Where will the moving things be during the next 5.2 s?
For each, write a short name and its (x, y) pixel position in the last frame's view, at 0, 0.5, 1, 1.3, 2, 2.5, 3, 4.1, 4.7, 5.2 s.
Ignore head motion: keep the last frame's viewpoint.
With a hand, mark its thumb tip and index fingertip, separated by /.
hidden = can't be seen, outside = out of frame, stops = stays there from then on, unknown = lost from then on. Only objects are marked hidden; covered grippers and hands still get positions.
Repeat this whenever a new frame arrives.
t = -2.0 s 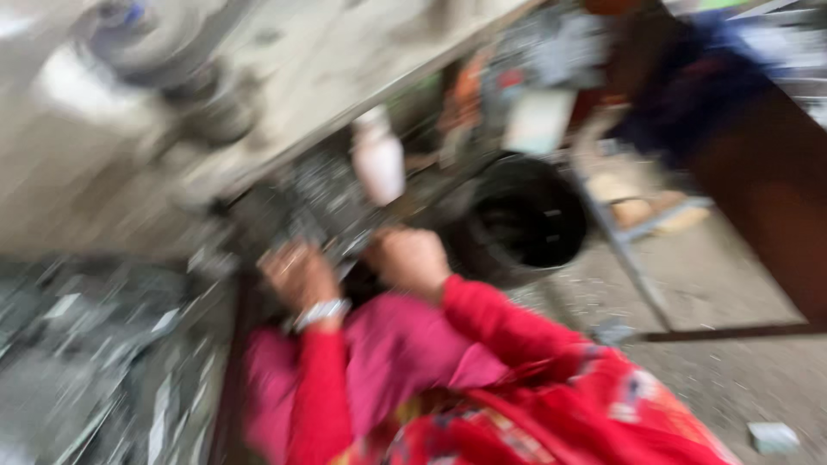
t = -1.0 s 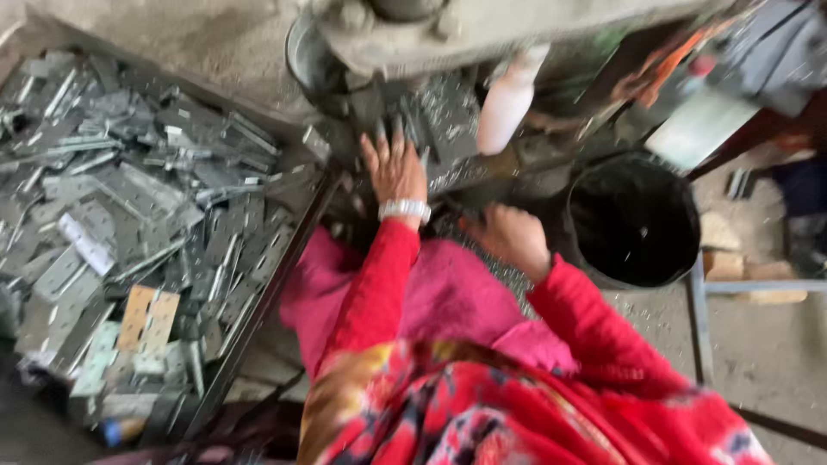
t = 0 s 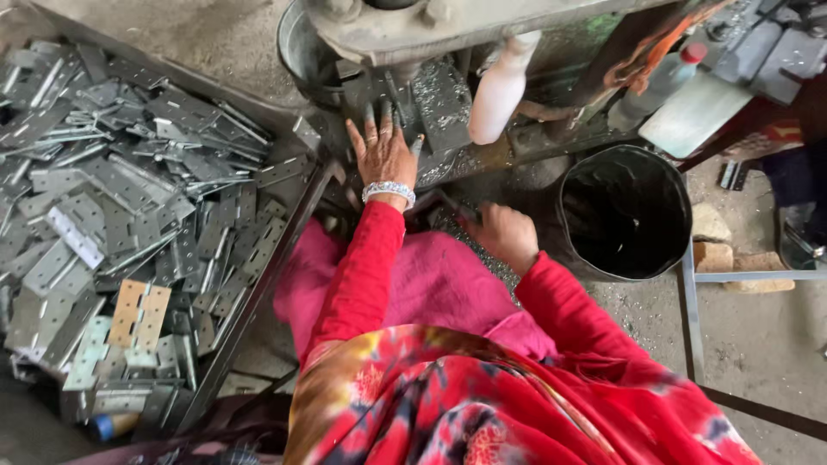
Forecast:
bent metal lever handle: (463, 213) (464, 227) (472, 191) (513, 170) (506, 185) (503, 180) (444, 194) (463, 168) stops
gray steel hinge: hidden hidden hidden hidden (228, 203) (222, 204) (267, 180) (446, 194) (429, 197) (432, 198)
left hand: (417, 142)/(389, 119) (423, 131)/(390, 119) (299, 214)/(291, 209) (272, 212)/(229, 221) (235, 232)/(200, 234) (243, 229)/(218, 232) (278, 203)/(269, 210) (436, 195)/(437, 187) (444, 201)/(442, 196) (426, 202)/(417, 214)
right hand: (465, 228)/(489, 229) (464, 235)/(482, 243) (460, 218)/(471, 214) (468, 184)/(481, 182) (465, 197)/(477, 198) (463, 195)/(474, 193) (460, 204)/(476, 201) (461, 204)/(457, 177) (447, 224)/(442, 178) (457, 211)/(443, 180)

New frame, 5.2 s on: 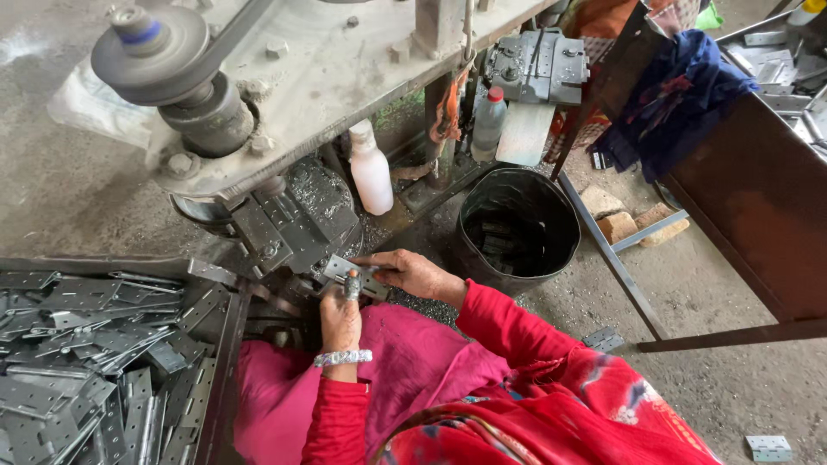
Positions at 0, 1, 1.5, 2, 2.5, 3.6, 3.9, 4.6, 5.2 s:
bent metal lever handle: (331, 259) (331, 259) (331, 259) (331, 259) (331, 259) (331, 259) (327, 261) (353, 270) (372, 279)
gray steel hinge: (355, 276) (338, 309) (334, 273) (333, 287) (334, 278) (358, 308) (342, 289) (286, 214) (291, 216)
left hand: (355, 281)/(354, 294) (327, 312)/(331, 297) (302, 327)/(316, 317) (334, 284)/(343, 281) (330, 282)/(335, 274) (343, 307)/(343, 301) (329, 282)/(325, 278) (326, 236)/(305, 234) (313, 234)/(295, 218)
right hand: (376, 281)/(353, 260) (354, 344)/(345, 336) (344, 286)/(339, 285) (350, 310)/(346, 306) (355, 296)/(350, 300) (372, 297)/(373, 319) (373, 267)/(365, 257) (394, 270)/(408, 261) (398, 278)/(418, 271)

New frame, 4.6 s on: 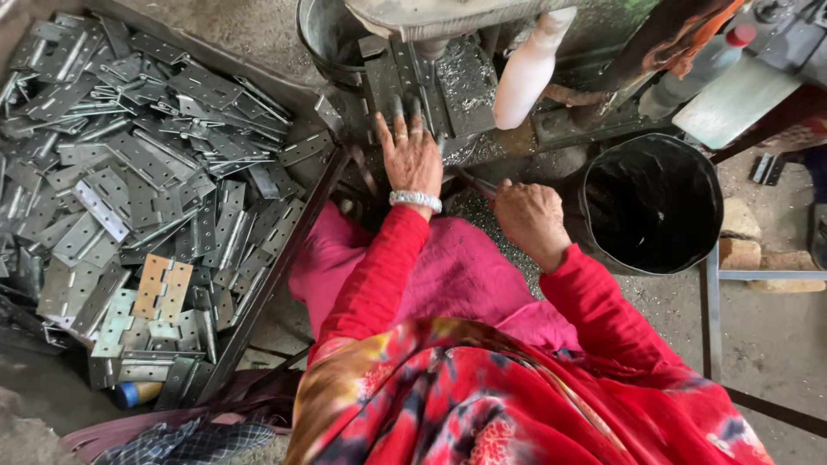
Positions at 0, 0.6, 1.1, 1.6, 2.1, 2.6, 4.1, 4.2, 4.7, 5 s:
bent metal lever handle: (486, 189) (487, 204) (486, 201) (478, 199) (481, 187) (483, 183) (475, 202) (478, 209) (478, 207) (474, 197)
gray steel hinge: (411, 93) (417, 98) (412, 93) (403, 76) (423, 115) (431, 99) (415, 106) (408, 96) (404, 76) (399, 79)
left hand: (441, 136)/(419, 124) (431, 128)/(419, 102) (428, 130)/(417, 119) (417, 112)/(410, 95) (433, 159)/(420, 133) (448, 121)/(444, 107) (436, 132)/(415, 112) (429, 126)/(415, 115) (417, 115)/(404, 96) (423, 113)/(410, 94)
right hand: (495, 202)/(512, 199) (489, 211)/(511, 213) (485, 218)/(512, 216) (482, 218)/(511, 220) (480, 180)/(500, 171) (476, 181)/(493, 179) (485, 206)/(489, 201) (485, 203)/(509, 222) (488, 206)/(491, 208) (484, 199)/(506, 215)

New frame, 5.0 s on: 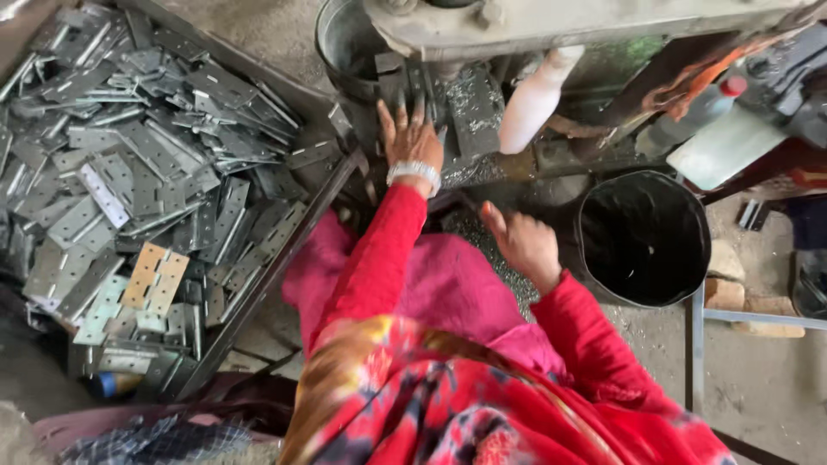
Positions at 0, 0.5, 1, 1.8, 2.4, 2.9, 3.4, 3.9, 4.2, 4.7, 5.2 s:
bent metal lever handle: (478, 211) (472, 221) (462, 197) (474, 193) (478, 225) (473, 214) stops
gray steel hinge: (274, 182) (256, 183) (240, 183) (427, 116) (424, 112) (418, 99) (422, 109) (422, 111) (419, 90) (419, 83) (419, 97)
left hand: (437, 125)/(426, 106) (446, 162)/(426, 144) (263, 182)/(250, 182) (456, 169)/(437, 137) (442, 148)/(424, 129) (444, 145)/(427, 131) (441, 150)/(426, 136) (444, 153)/(429, 138) (446, 147)/(426, 132) (448, 145)/(426, 122) (446, 150)/(425, 124)
right hand: (488, 213)/(507, 231) (480, 219)/(495, 215) (469, 190)/(489, 192) (475, 190)/(498, 192) (481, 231)/(497, 245) (480, 216)/(498, 236) (479, 216)/(498, 236) (482, 215)/(499, 235) (484, 221)/(501, 247) (482, 213)/(500, 239) (480, 214)/(496, 239)

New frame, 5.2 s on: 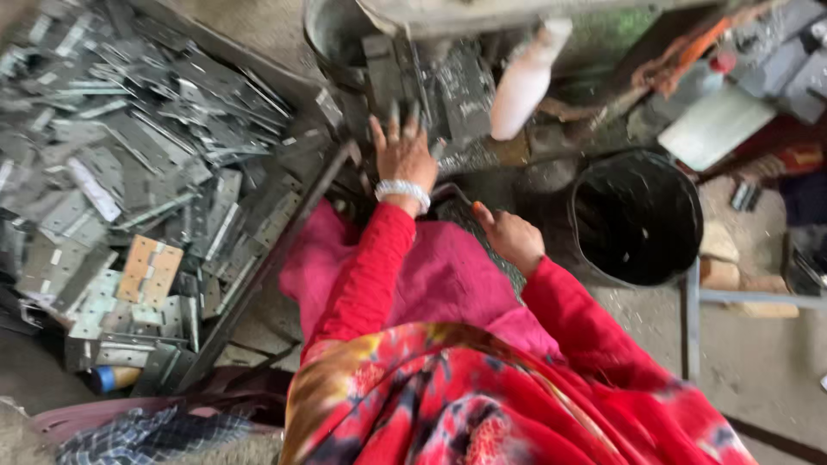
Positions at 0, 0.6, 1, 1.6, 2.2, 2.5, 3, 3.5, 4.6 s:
gray steel hinge: (411, 88) (411, 89) (407, 83) (431, 140) (417, 127) (420, 107) (422, 103) (411, 90) (404, 78)
left hand: (441, 141)/(419, 115) (437, 135)/(413, 115) (431, 121)/(409, 107) (425, 174)/(429, 157) (443, 152)/(423, 133) (436, 143)/(421, 128) (438, 141)/(425, 128) (431, 127)/(420, 117) (443, 120)/(413, 107)
right hand: (478, 204)/(495, 228) (480, 219)/(491, 230) (479, 214)/(493, 226) (484, 168)/(499, 173) (476, 177)/(492, 187) (475, 181)/(489, 183) (486, 213)/(500, 238) (479, 201)/(497, 222) (485, 211)/(493, 221)

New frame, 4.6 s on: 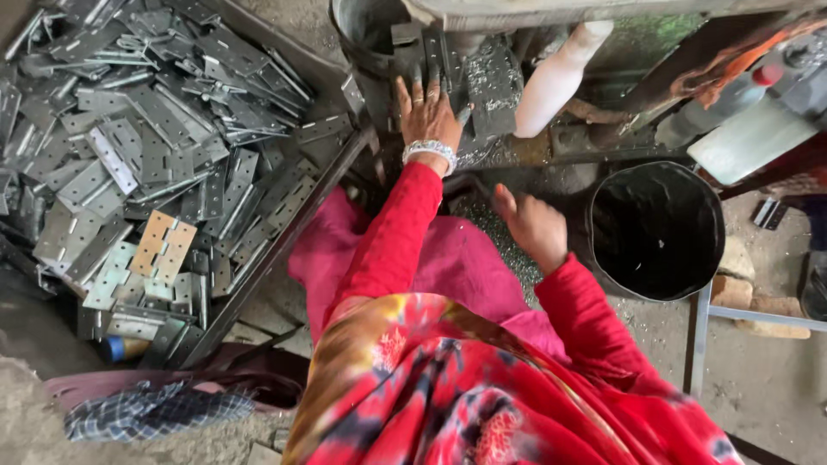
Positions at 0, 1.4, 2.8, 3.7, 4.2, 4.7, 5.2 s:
bent metal lever handle: (488, 195) (481, 179) (495, 202) (490, 183) (490, 195) (486, 206) (500, 204)
gray steel hinge: (323, 128) (270, 130) (453, 129) (448, 80) (442, 72) (436, 59) (459, 134)
left hand: (469, 112)/(440, 95) (310, 138)/(302, 111) (461, 155)/(439, 130) (457, 119)/(444, 109) (454, 115)/(438, 102) (443, 101)/(437, 86) (446, 165)/(450, 153)
right hand: (502, 209)/(508, 220) (492, 167)/(513, 158) (504, 178)/(512, 176) (505, 195)/(522, 216) (502, 203)/(521, 214) (498, 212)/(500, 203) (514, 171)/(528, 172)

